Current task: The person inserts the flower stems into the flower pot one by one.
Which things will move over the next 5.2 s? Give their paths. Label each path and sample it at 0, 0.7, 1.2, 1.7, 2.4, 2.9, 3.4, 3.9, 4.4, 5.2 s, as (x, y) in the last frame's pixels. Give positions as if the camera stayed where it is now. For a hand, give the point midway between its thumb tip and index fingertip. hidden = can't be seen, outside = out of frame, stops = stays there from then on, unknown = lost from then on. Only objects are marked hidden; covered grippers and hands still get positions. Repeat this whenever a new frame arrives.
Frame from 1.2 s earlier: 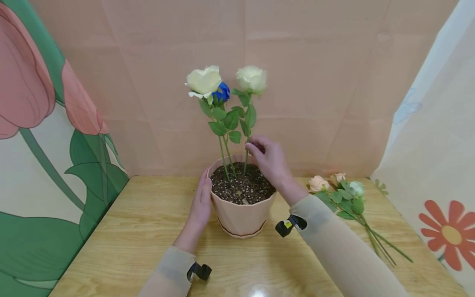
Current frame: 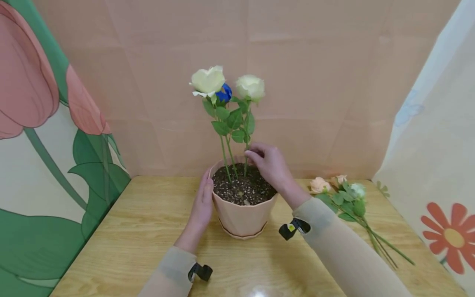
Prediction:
right hand: (255, 155) (253, 154) (252, 155) (252, 154) (251, 154) (253, 153) (254, 151) (271, 148) (314, 158) (361, 188)

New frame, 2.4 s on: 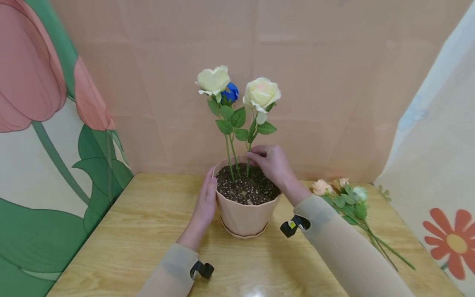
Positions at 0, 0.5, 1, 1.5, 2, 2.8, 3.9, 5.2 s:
right hand: (255, 154) (257, 153) (258, 151) (276, 148) (318, 160) (363, 191) (375, 217) (375, 219)

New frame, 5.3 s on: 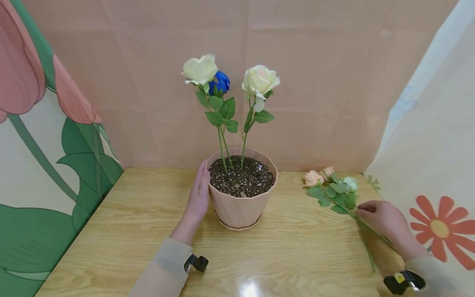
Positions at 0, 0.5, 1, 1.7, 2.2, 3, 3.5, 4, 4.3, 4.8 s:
peach rose with dark stem: (353, 206) (357, 188) (348, 166) (327, 126) (312, 109) (291, 104) (272, 116) (269, 121) stops
right hand: (368, 208) (369, 194) (356, 177) (327, 152) (306, 137) (284, 131) (271, 144) (265, 150) stops

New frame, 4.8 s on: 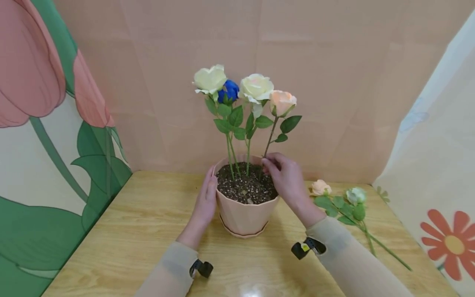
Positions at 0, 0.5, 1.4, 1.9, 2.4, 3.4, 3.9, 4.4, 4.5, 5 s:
right hand: (271, 160) (275, 157) (305, 157) (331, 166) (356, 178) (368, 206) (367, 215) (363, 218) (363, 219) (361, 221)

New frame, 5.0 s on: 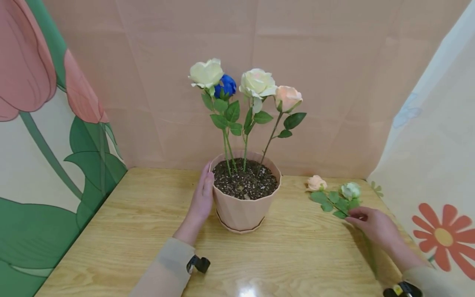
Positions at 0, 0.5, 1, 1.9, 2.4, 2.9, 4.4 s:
peach rose with leafy green stem: (347, 214) (349, 213) (349, 214) (352, 197) (352, 188) (351, 179) (297, 115)
right hand: (356, 216) (355, 215) (356, 216) (359, 202) (358, 196) (356, 186) (292, 134)

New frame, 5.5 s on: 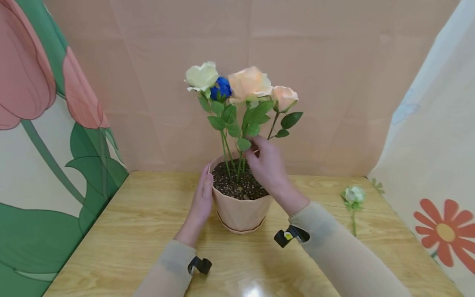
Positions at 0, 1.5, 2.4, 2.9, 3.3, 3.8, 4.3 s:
right hand: (252, 142) (249, 150) (255, 149) (271, 154) (284, 158) (306, 165) (329, 175)

